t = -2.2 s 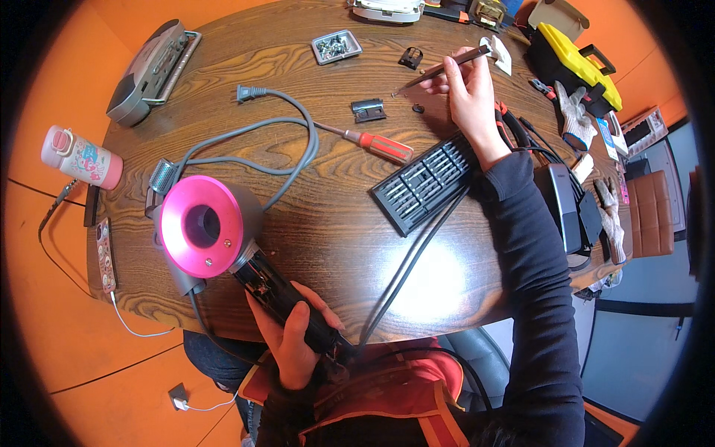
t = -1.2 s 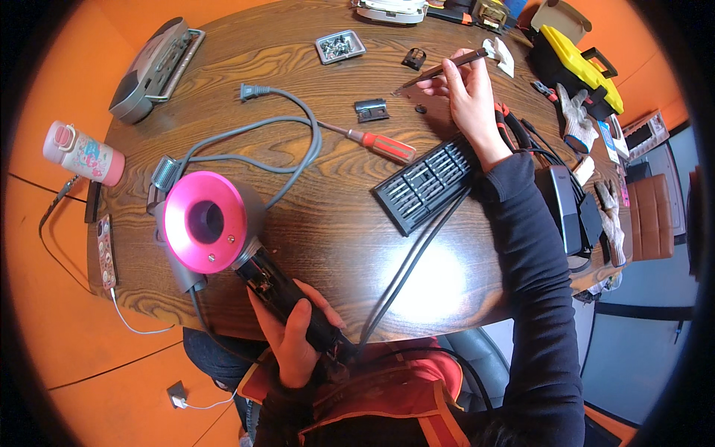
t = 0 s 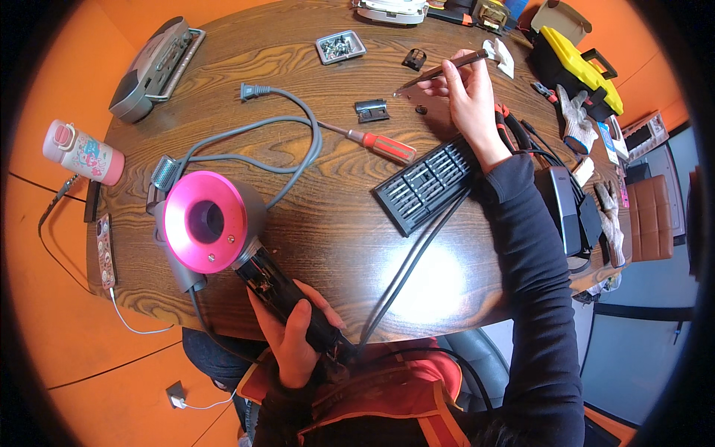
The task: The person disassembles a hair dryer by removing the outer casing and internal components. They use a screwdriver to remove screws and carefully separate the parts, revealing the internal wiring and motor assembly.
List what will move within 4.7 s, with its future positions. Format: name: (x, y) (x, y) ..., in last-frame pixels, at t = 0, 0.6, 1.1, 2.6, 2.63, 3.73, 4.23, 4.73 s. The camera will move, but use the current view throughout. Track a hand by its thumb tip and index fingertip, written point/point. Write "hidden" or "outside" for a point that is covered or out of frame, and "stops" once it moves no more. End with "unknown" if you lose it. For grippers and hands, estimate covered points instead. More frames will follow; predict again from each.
pink and black hair dryer: (242, 255) (243, 255) (242, 255) (246, 254) (246, 255) (259, 248) (269, 232) (276, 227)
dark gray precision screwdriver: (444, 69) (443, 69) (444, 68) (448, 67) (446, 67) (410, 85) (314, 208) (316, 218)
tiny screw: (394, 95) (394, 95) (394, 95) (394, 95) (394, 95) hidden (298, 221) hidden
left hand: (303, 301)/(275, 269) (303, 302)/(270, 266) (303, 302)/(271, 267) (304, 301)/(271, 263) (304, 301)/(271, 263) (318, 289)/(275, 249) (327, 282)/(273, 239) (336, 281)/(277, 238)
right hand: (444, 64)/(447, 56) (443, 64)/(446, 56) (444, 63)/(447, 56) (448, 64)/(450, 56) (447, 64)/(449, 56) (400, 93)/(403, 85) (301, 232)/(305, 221) (298, 231)/(303, 223)

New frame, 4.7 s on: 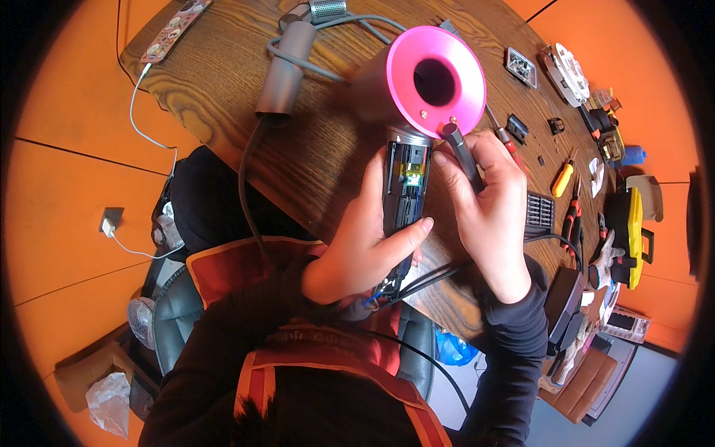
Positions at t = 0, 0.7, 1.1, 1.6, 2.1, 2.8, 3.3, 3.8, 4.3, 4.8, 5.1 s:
dark gray precision screwdriver: (467, 163) (471, 162) (518, 147) (531, 181) (524, 175) (535, 155) (538, 138) (532, 122) (526, 132) (526, 129) (526, 140)
right hand: (443, 159)/(449, 156) (439, 160)/(450, 153) (501, 159)/(500, 132) (550, 184)/(584, 176) (524, 174)/(572, 171) (526, 146)/(633, 123) (545, 146)/(590, 75) (538, 134)/(607, 77) (519, 141)/(605, 78) (486, 139)/(607, 86) (470, 147)/(616, 88)

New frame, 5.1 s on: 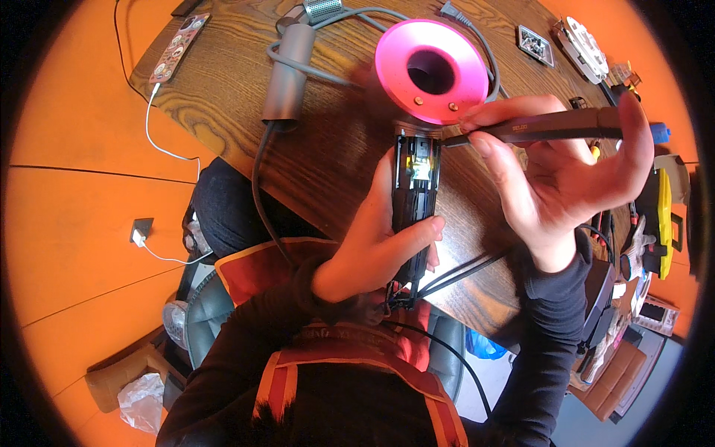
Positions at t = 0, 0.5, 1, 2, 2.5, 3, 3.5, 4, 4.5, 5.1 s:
dark gray precision screwdriver: (534, 127) (526, 110) (527, 101) (525, 128) (525, 106) (525, 122) (526, 119) (519, 130) (534, 119) (521, 114)
right hand: (478, 138)/(629, 55) (491, 142)/(613, 51) (506, 130)/(591, 29) (478, 134)/(605, 36) (501, 132)/(602, 48) (497, 139)/(597, 56) (490, 130)/(608, 53) (500, 152)/(598, 72) (492, 139)/(587, 58) (487, 138)/(590, 55)

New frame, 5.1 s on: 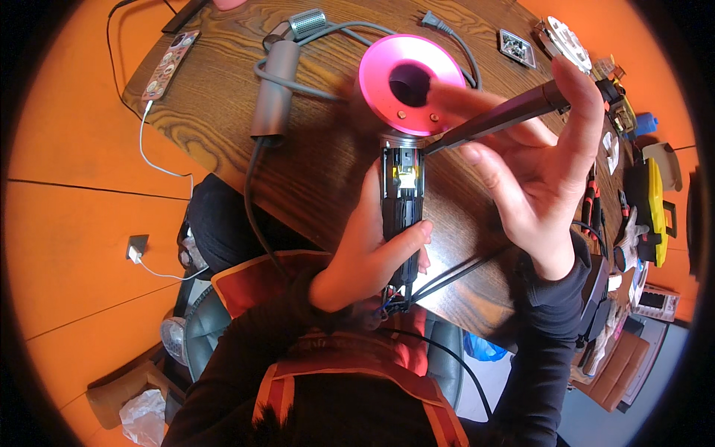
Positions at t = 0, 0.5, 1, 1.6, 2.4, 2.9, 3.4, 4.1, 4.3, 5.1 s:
dark gray precision screwdriver: (498, 118) (509, 125) (506, 137) (507, 121) (509, 129) (511, 118) (501, 147) (503, 143) (501, 146) (496, 137)
right hand: (467, 145)/(565, 54) (475, 146)/(586, 62) (481, 155)/(588, 83) (487, 146)/(572, 63) (478, 152)/(572, 77) (484, 146)/(579, 60) (466, 164)/(563, 100) (470, 168)/(548, 84) (470, 164)/(557, 102) (464, 164)/(547, 92)

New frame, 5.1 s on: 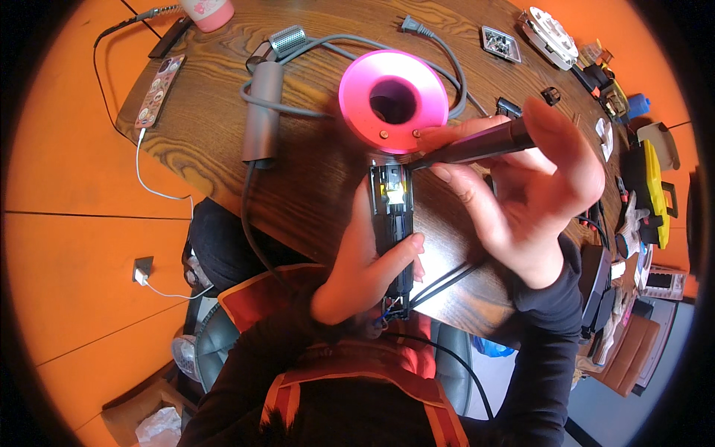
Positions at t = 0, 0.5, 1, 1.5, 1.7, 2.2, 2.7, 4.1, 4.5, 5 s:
pink and black hair dryer: (390, 160) (387, 164) (362, 162) stops
dark gray precision screwdriver: (474, 146) (598, 84) (591, 97) (580, 102) (575, 104) (574, 103) (576, 99) (573, 103) stops
left hand: (413, 236)/(387, 170) (411, 238)/(382, 175) (393, 237)/(366, 183) stops

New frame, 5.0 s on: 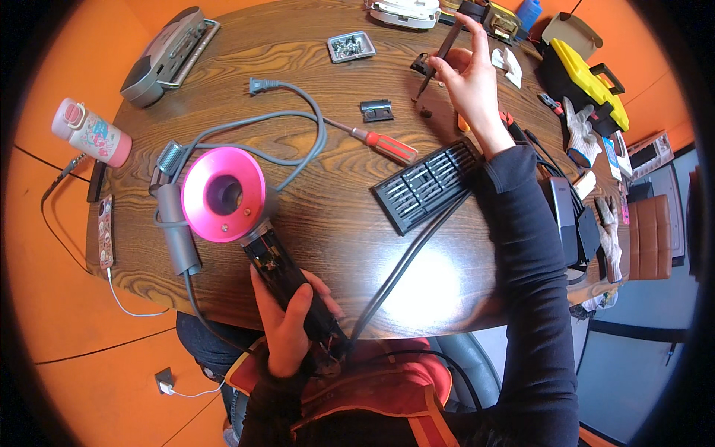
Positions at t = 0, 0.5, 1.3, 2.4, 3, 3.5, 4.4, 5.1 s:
pink and black hair dryer: (254, 234) (253, 234) (256, 233) (257, 231) (269, 212) (270, 213) (257, 220) (249, 224)
dark gray precision screwdriver: (439, 59) (426, 80) (423, 87) (420, 86) (338, 208) (342, 217) (374, 153) (354, 190)
tiny screw: (413, 101) hidden hidden hidden (303, 253) (309, 258) (302, 266) (297, 268)
left hand: (305, 286)/(272, 249) (305, 285)/(271, 247) (309, 283)/(275, 246) (311, 283)/(277, 247) (325, 251)/(308, 221) (326, 246)/(312, 226) (315, 263)/(297, 227) (308, 266)/(290, 226)
right hand: (437, 54)/(459, 15) (424, 90)/(425, 84) (420, 98)/(424, 90) (417, 95)/(420, 89) (330, 232)/(335, 222) (339, 239)/(342, 229) (387, 99)/(361, 124) (361, 144)/(345, 154)

